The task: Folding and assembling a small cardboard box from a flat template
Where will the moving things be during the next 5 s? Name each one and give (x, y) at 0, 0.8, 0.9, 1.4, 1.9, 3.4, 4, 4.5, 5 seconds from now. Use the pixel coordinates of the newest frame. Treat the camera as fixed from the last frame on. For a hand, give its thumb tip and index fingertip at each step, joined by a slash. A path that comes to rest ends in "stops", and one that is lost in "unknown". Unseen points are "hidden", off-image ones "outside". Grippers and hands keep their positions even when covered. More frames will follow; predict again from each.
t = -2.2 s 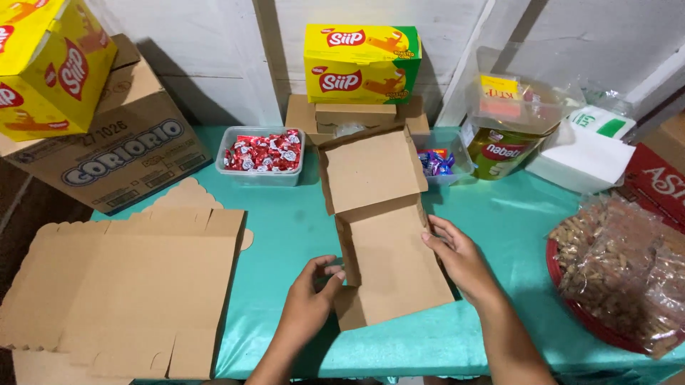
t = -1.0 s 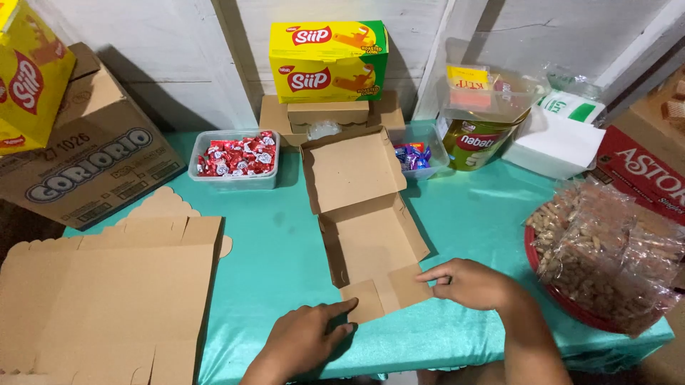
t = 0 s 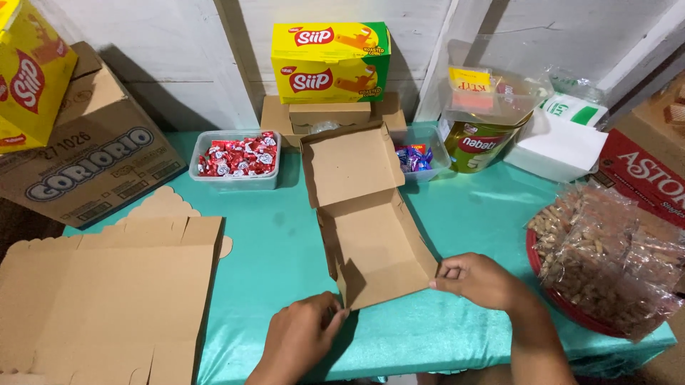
small brown cardboard box with scalloped lid: (363, 214) (360, 194) (360, 194) (360, 194) (360, 193) (361, 217) (357, 215) stops
left hand: (342, 314)/(334, 320) (334, 268)/(336, 249) (334, 268)/(335, 249) (333, 267)/(332, 250) (324, 257)/(321, 262) (335, 287)/(344, 295) (330, 289)/(335, 298) (332, 288)/(336, 301) (327, 288)/(333, 295)
right hand: (428, 284)/(440, 292) (416, 233)/(415, 244) (416, 231)/(416, 246) (349, 273)/(351, 252) (338, 274)/(336, 259) (362, 284)/(356, 286) (352, 320)/(340, 280) (355, 300)/(344, 279) (343, 298)/(335, 278)

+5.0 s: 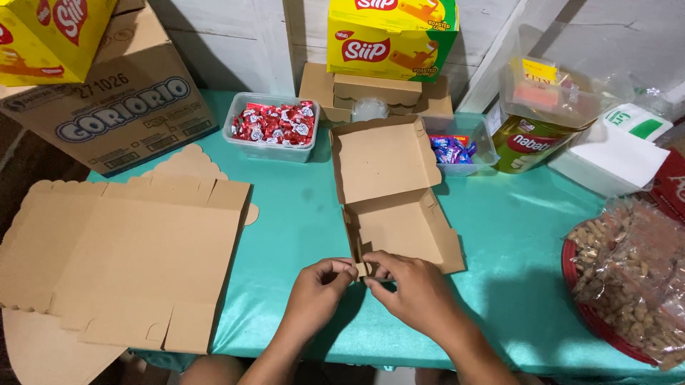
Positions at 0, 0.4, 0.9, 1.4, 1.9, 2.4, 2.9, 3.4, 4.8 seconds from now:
small brown cardboard box with scalloped lid: (392, 197) (391, 197) (393, 198) (403, 212) (398, 216) (395, 219) (396, 215) (393, 209) (350, 245)
left hand: (351, 269)/(357, 278) (350, 271)/(357, 278) (360, 278)/(360, 287) (359, 285)/(360, 293) (346, 284)/(339, 296) (342, 279)/(333, 291) (345, 283)/(337, 291) (359, 284)/(340, 295) (374, 301)/(381, 313)
right hand: (368, 282)/(361, 261) (382, 268)/(377, 261) (375, 279)/(371, 282) (368, 284)/(366, 293) (405, 248)/(403, 244) (440, 249)/(443, 231) (441, 230)/(438, 221) (449, 226)/(457, 207) (393, 258)/(392, 221)

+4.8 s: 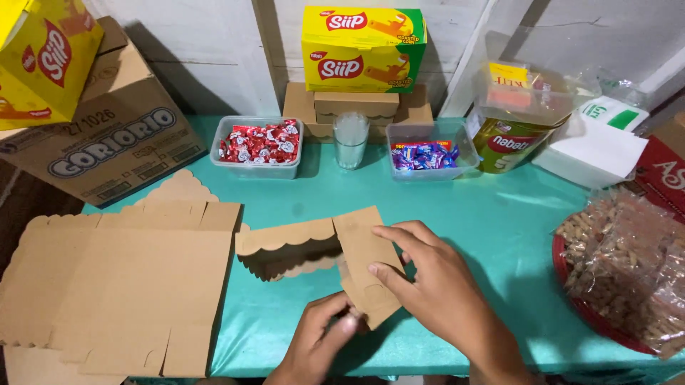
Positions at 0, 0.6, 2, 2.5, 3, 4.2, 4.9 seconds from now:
small brown cardboard box with scalloped lid: (332, 259) (334, 255) (314, 267) (315, 265) (315, 262) (319, 266) (319, 274)
left hand: (356, 313)/(367, 324) (372, 314)/(364, 323) (361, 295)/(363, 310) (366, 301)/(375, 307) (363, 310)/(373, 309) (370, 301)/(369, 288) (367, 309)/(364, 328)
right hand: (375, 269)/(373, 232) (358, 300)/(377, 237) (385, 283)/(381, 283) (380, 290)/(380, 298) (380, 291)/(376, 299) (375, 303)/(378, 305) (365, 339)/(384, 307)

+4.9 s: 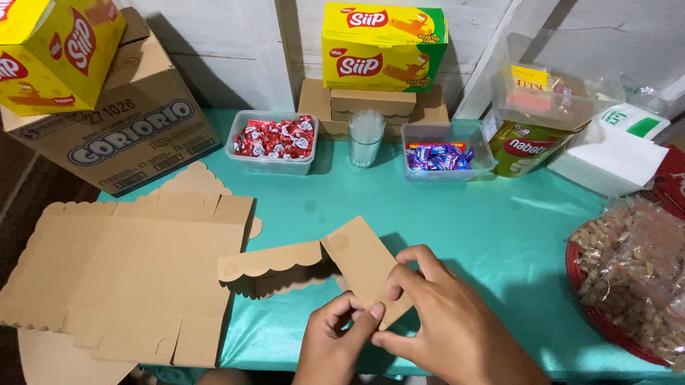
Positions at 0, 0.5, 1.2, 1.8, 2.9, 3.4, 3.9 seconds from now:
small brown cardboard box with scalloped lid: (332, 269) (330, 267) (328, 264) (342, 216) (382, 219) (387, 223) (388, 246)
left hand: (380, 306)/(376, 325) (384, 308)/(376, 331) (366, 291)/(375, 321) (318, 260)/(315, 258) (324, 214)/(314, 195) (333, 216)/(332, 192) (325, 225)/(339, 210)
right hand: (378, 337)/(397, 305) (383, 326)/(399, 305) (378, 316)/(391, 294) (412, 255)/(424, 254) (436, 209)/(432, 197) (434, 212)/(431, 191) (437, 228)/(430, 204)

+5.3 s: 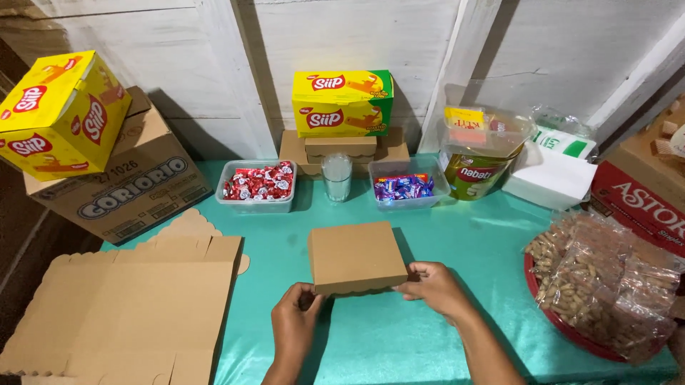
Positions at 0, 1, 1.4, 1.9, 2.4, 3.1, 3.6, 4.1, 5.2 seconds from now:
small brown cardboard box with scalloped lid: (358, 258) (354, 256) (354, 256) (355, 255) (353, 250) (344, 271) (345, 271) (354, 242) (356, 269)
left hand: (321, 297)/(318, 297) (310, 273)/(306, 266) (317, 276)/(308, 259) (315, 274)/(311, 254) (309, 270)/(307, 253) (319, 278)/(333, 266) (318, 276)/(337, 265) (319, 274)/(307, 256) (375, 312)/(343, 282)
right hand: (396, 287)/(394, 277) (406, 255)/(405, 245) (391, 265)/(392, 253) (392, 262)/(392, 260) (391, 255)/(390, 242) (321, 316)/(361, 261) (327, 311)/(363, 261) (391, 255)/(400, 236) (385, 269)/(370, 265)

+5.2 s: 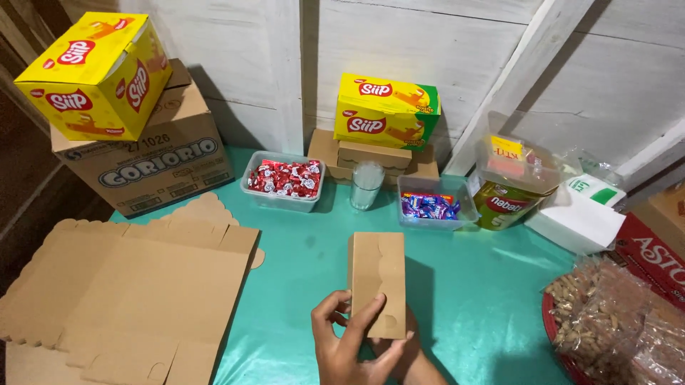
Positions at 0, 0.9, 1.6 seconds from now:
small brown cardboard box with scalloped lid: (378, 283) (375, 253) (372, 268)
left hand: (405, 334)/(380, 298) (333, 280)/(329, 261) (321, 271)/(326, 261)
right hand: (403, 287)/(387, 280) (421, 275)/(417, 260) (423, 274)/(424, 260)

